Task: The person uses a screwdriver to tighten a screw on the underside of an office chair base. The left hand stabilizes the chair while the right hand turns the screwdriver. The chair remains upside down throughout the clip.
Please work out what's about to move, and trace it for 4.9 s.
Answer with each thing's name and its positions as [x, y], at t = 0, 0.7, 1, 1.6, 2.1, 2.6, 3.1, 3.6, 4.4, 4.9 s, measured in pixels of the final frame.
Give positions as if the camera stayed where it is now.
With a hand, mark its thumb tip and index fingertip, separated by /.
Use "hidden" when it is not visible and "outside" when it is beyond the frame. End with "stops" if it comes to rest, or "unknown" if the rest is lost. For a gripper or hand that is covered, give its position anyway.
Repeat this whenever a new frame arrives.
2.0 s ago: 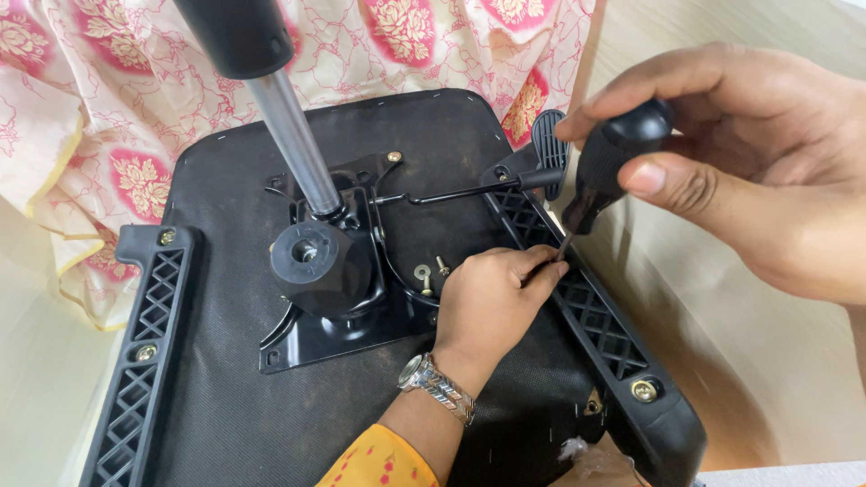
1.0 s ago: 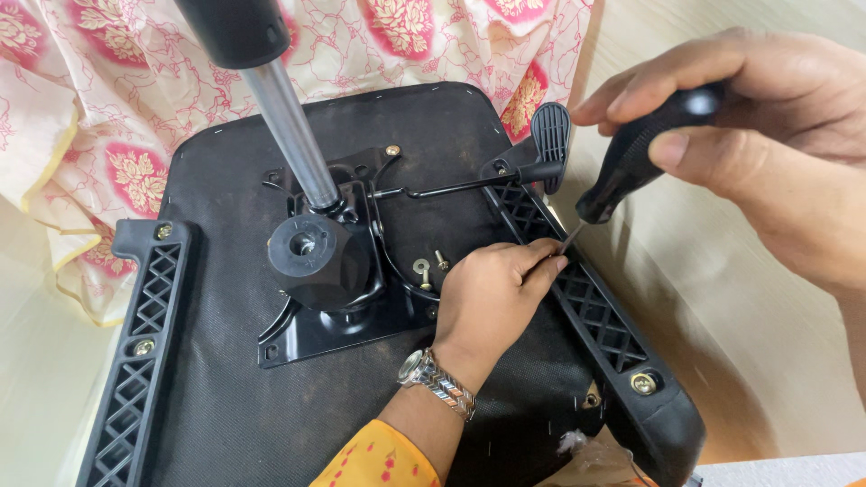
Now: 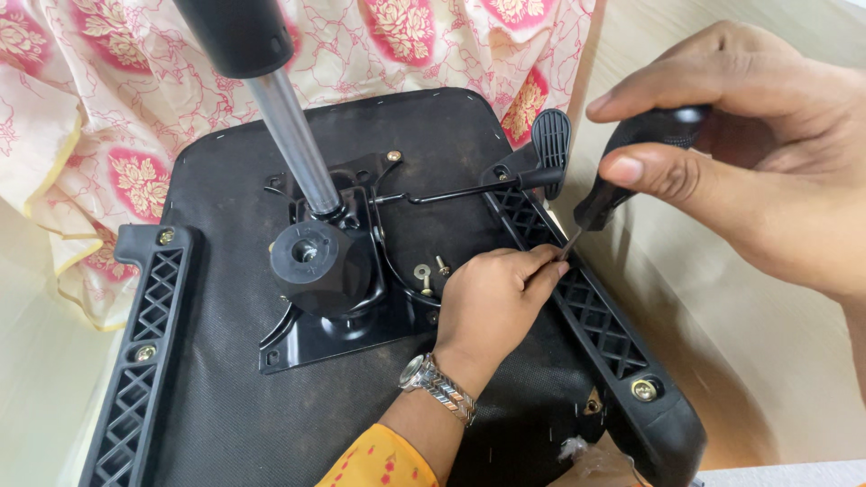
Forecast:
black-handled screwdriver: [616, 176] [611, 177] [636, 202] [630, 162] [611, 176] [598, 178] [639, 170] [616, 164] [607, 171] [602, 182]
right hand: [611, 163]/[604, 114] [619, 167]/[612, 125] [661, 184]/[613, 169] [615, 171]/[650, 68] [641, 167]/[622, 132] [617, 176]/[608, 132] [679, 149]/[642, 119] [616, 176]/[638, 84] [609, 191]/[607, 117] [631, 180]/[606, 143]

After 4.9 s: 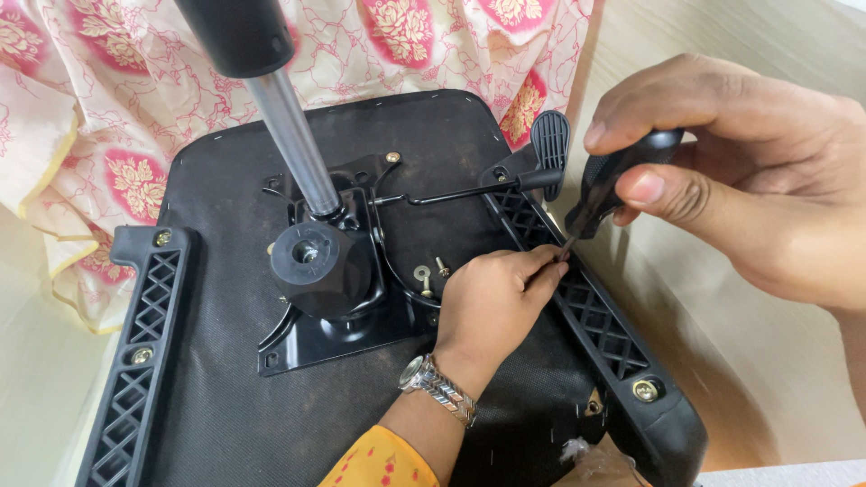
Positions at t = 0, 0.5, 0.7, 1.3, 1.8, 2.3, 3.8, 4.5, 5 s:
black-handled screwdriver: [604, 183] [607, 179] [603, 187] [604, 183] [605, 190] [596, 191] [615, 168] [605, 180] [598, 203]
right hand: [632, 180]/[608, 144] [620, 174]/[617, 133] [626, 184]/[610, 144] [601, 210]/[606, 130] [635, 200]/[613, 168] [634, 190]/[610, 178] [623, 194]/[625, 88] [636, 178]/[625, 133] [618, 211]/[600, 174]

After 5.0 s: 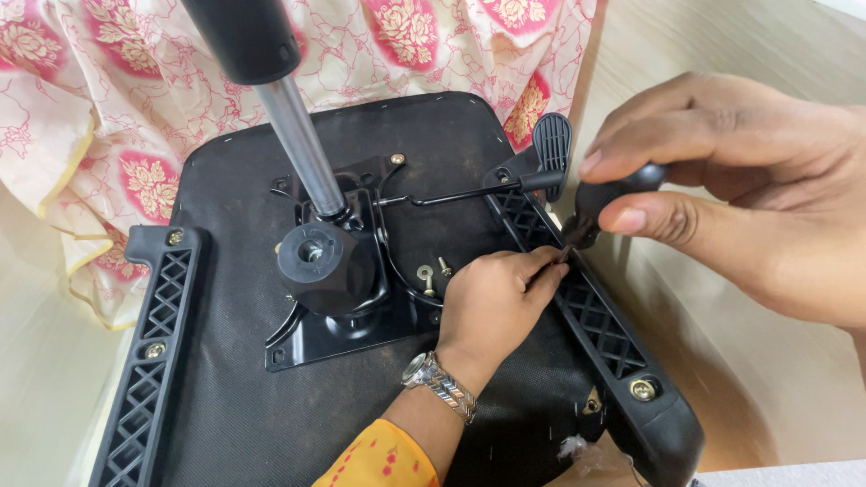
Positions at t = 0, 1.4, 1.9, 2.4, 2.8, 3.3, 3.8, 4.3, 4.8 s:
black-handled screwdriver: [595, 203] [608, 167] [605, 178] [603, 177] [608, 180] [609, 179] [608, 187] [616, 181] [623, 176]
right hand: [615, 210]/[597, 174] [624, 190]/[622, 113] [633, 179]/[623, 129] [619, 188]/[624, 134] [645, 182]/[639, 117] [623, 197]/[630, 140] [660, 182]/[634, 169] [641, 171]/[645, 135] [654, 147]/[656, 124]

